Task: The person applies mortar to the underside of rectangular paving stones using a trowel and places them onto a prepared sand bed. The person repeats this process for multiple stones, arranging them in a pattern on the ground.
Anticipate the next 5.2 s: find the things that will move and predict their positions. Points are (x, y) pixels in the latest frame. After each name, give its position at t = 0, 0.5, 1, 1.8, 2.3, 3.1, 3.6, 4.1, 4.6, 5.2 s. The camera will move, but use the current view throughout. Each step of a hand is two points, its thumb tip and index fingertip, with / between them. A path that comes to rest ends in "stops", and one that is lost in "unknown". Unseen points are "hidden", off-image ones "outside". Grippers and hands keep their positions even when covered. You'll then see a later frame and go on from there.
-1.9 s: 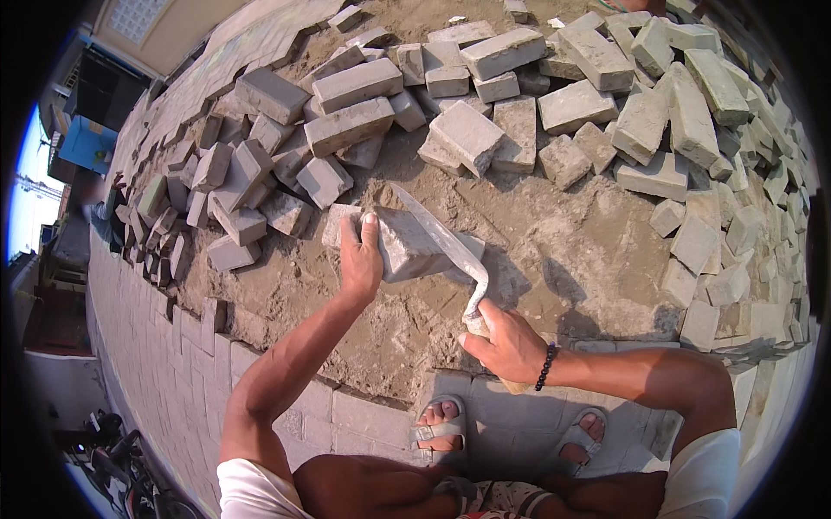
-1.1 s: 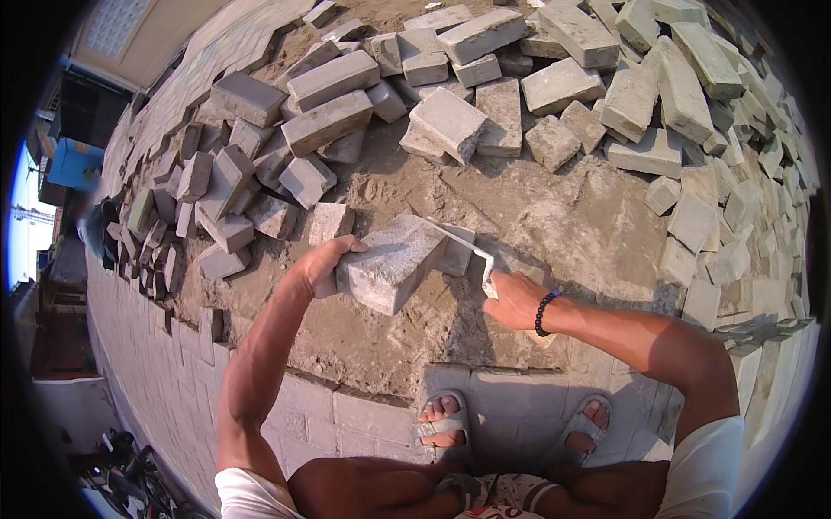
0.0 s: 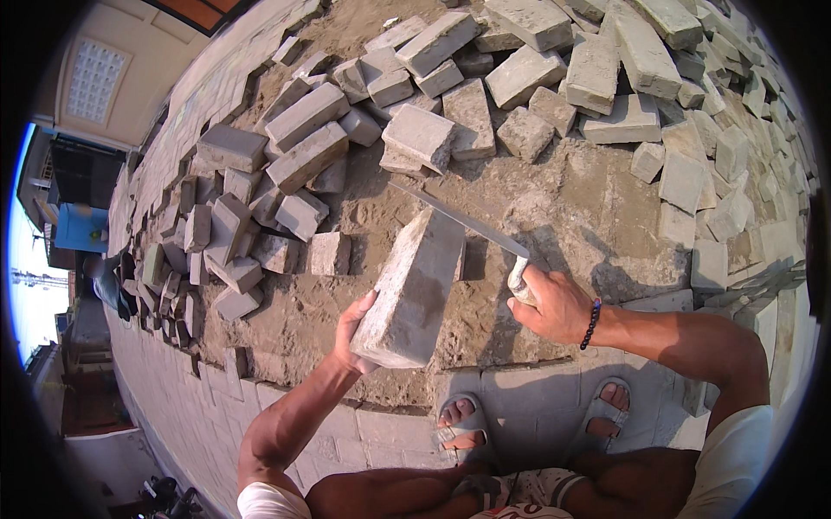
steel trowel with wooden handle: (491, 236) (546, 187) (516, 236) (467, 232) (474, 246) (489, 234) (473, 229) (488, 231) (439, 274) (431, 262)
grey rectangular paving stone: (410, 288) (425, 300) (422, 256) (418, 265) (419, 261) (426, 256) (425, 256) (418, 267) (412, 257) (403, 301)
left hand: (368, 293)/(403, 287) (400, 327)/(394, 270) (408, 295)/(389, 243) (405, 300)/(383, 255) (405, 300)/(384, 252) (413, 298)/(391, 250) (416, 300)/(391, 249) (411, 318)/(359, 274) (403, 297)/(371, 281) (391, 307)/(361, 291)
right hand: (515, 305)/(525, 287) (557, 256)/(564, 246) (528, 297)/(528, 287) (490, 290)/(499, 285) (486, 299)/(497, 299) (495, 287)/(506, 287) (483, 290)/(493, 287) (508, 293)/(517, 279) (489, 330)/(499, 308) (482, 329)/(492, 307)

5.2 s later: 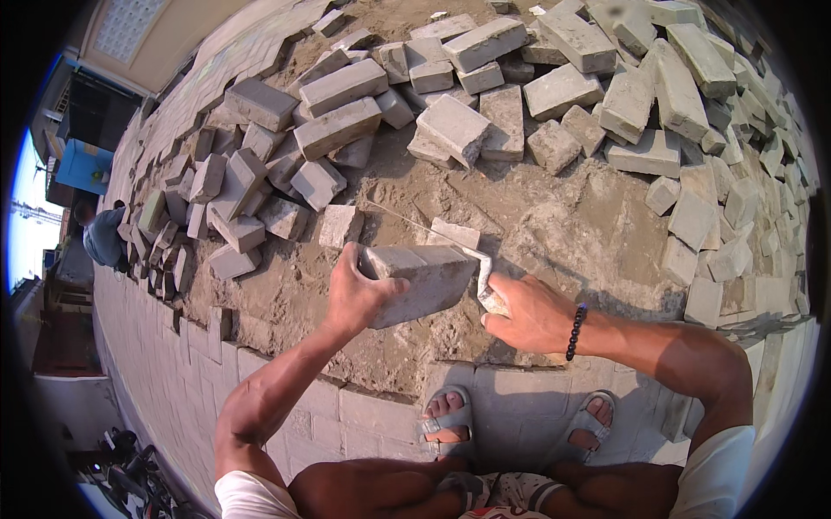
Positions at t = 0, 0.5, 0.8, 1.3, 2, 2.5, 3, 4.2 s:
steel trowel with wooden handle: (454, 247) (498, 212) (446, 261) (495, 246) (551, 232) (501, 264) (534, 256) (563, 375)
grey rectangular paving stone: (415, 282) (426, 251) (413, 256) (418, 251) (444, 245) (436, 274) (430, 286) (719, 390)
left hand: (403, 286)/(374, 265) (403, 247)/(379, 233) (379, 249)/(370, 249) (386, 239)/(378, 239) (436, 268)/(464, 217) (416, 329)/(444, 308) (410, 339)/(437, 313) (713, 387)/(750, 414)
right hand: (495, 319)/(506, 301) (512, 270)/(522, 256) (485, 319)/(495, 306) (501, 292)/(511, 285) (547, 289)/(549, 283) (548, 304)/(551, 291) (563, 306)/(569, 292) (573, 427)/(580, 412)

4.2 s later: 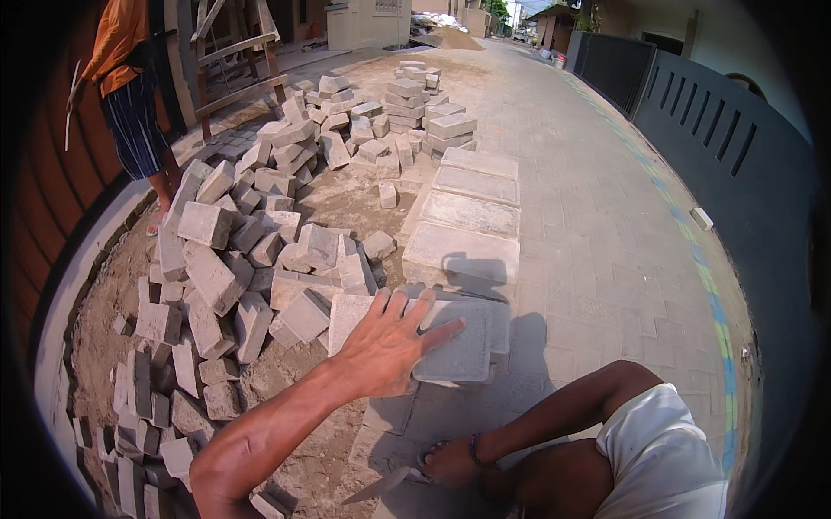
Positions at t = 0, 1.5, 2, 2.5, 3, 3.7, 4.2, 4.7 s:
steel trowel with wooden handle: (387, 484) (309, 427) (294, 439) (275, 444) (477, 403) (616, 368) (543, 305) (570, 337)
grey rectangular paving stone: (444, 340) hidden hidden hidden (437, 302) stops
left hand: (408, 378)/(458, 321) outside outside outside outside unknown
right hand: (444, 480)/(434, 471) (336, 449)/(339, 442) (328, 458)/(329, 453) (306, 471)/(311, 459) (551, 435)/(546, 408) (659, 435)/(649, 432) (595, 382)/(581, 379) (625, 389)/(611, 377)

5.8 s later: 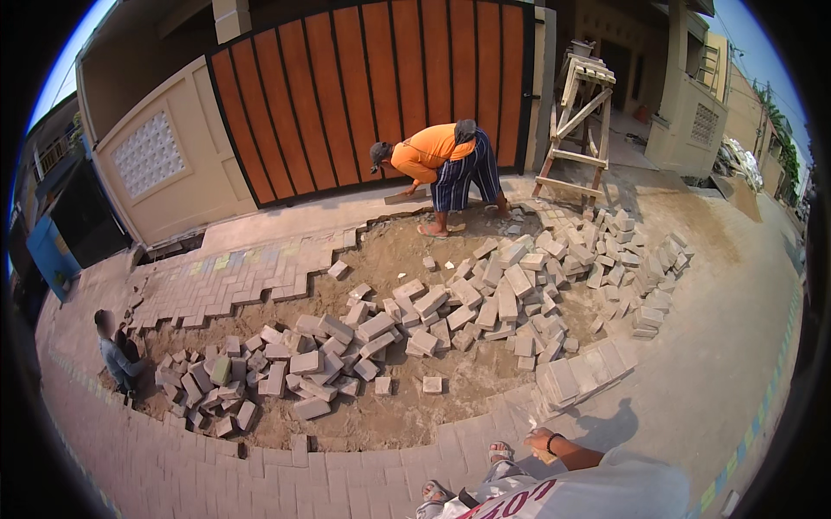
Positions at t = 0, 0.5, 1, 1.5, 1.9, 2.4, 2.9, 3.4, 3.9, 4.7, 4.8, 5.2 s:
steel trowel with wooden handle: (534, 424) (546, 436) (556, 447) (547, 438) (524, 435) (531, 428) (484, 377) (432, 400) (372, 421) outside outside (383, 507)
left hand: (408, 496)/(407, 498) (406, 491)/(405, 492) (383, 515)/(382, 515) outside outside outside (348, 513)/(352, 515) (342, 506)/(348, 508) (231, 477)/(236, 481) (250, 436)/(253, 437) (255, 426)/(259, 426) (255, 422)/(258, 424)
right hand: (523, 445)/(524, 439) (552, 484)/(551, 474) (542, 465)/(544, 463) (549, 465)/(552, 461) (526, 456)/(530, 459) (534, 454)/(538, 448) (486, 394)/(491, 397) (468, 400)/(476, 404) (372, 442)/(383, 444) outside outside (359, 514)/outside

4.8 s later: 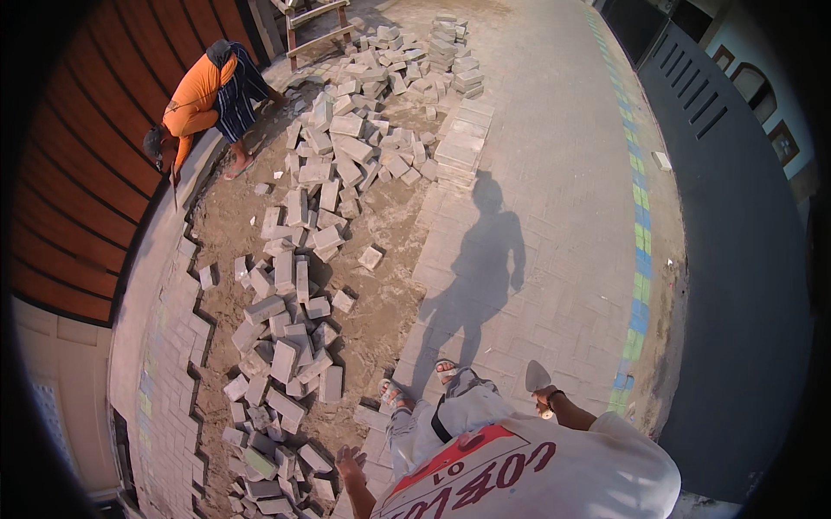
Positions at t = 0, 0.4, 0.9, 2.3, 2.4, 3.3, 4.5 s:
steel trowel with wooden handle: (538, 381) (487, 348) (504, 387) (455, 252) (455, 240) (451, 225) (465, 217)
left hand: (344, 448)/(343, 445) (337, 448)/(339, 447) (328, 450)/(330, 449) (345, 340)/(342, 338) (345, 341)/(341, 339) (350, 358)/(343, 350) (349, 359)/(344, 351)
right hand: (530, 397)/(533, 398) (486, 374)/(494, 371) (500, 406)/(505, 410) (451, 267)/(455, 267) (451, 251)/(455, 252) (443, 232)/(445, 232) (458, 223)/(461, 222)

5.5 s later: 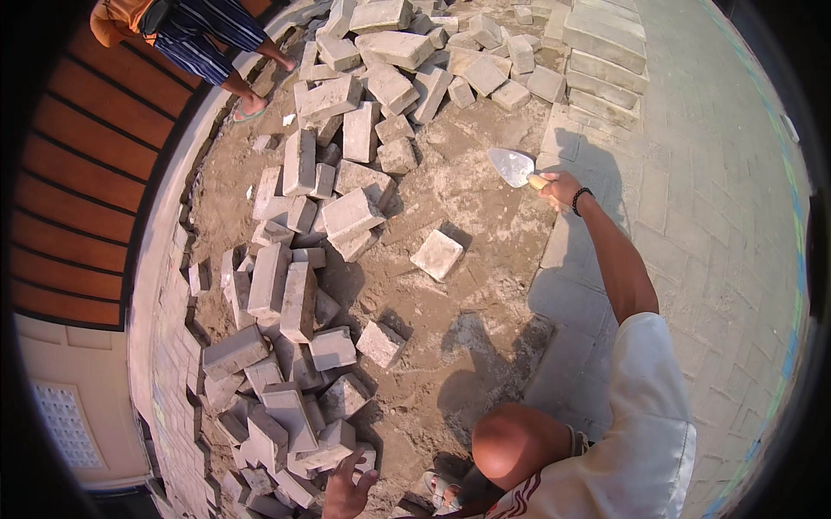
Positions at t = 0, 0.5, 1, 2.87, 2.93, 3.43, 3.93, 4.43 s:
steel trowel with wooden handle: (517, 170) (574, 193) (565, 312) (590, 337) (585, 335) (577, 336) (534, 314) (560, 326)
left hand: (367, 475)/(356, 457) (314, 503)/(300, 485) (352, 485)/(337, 463) (377, 517)/(360, 490) (377, 517)/(360, 491) outside/(363, 500) outside/(368, 494) outside/(380, 502)
right hand: (545, 187)/(544, 170) (598, 243)/(602, 218) (561, 373)/(576, 350) (614, 345)/(612, 342) (609, 346)/(609, 341) (604, 339)/(596, 337) (577, 338)/(570, 324) (577, 334)/(583, 323)

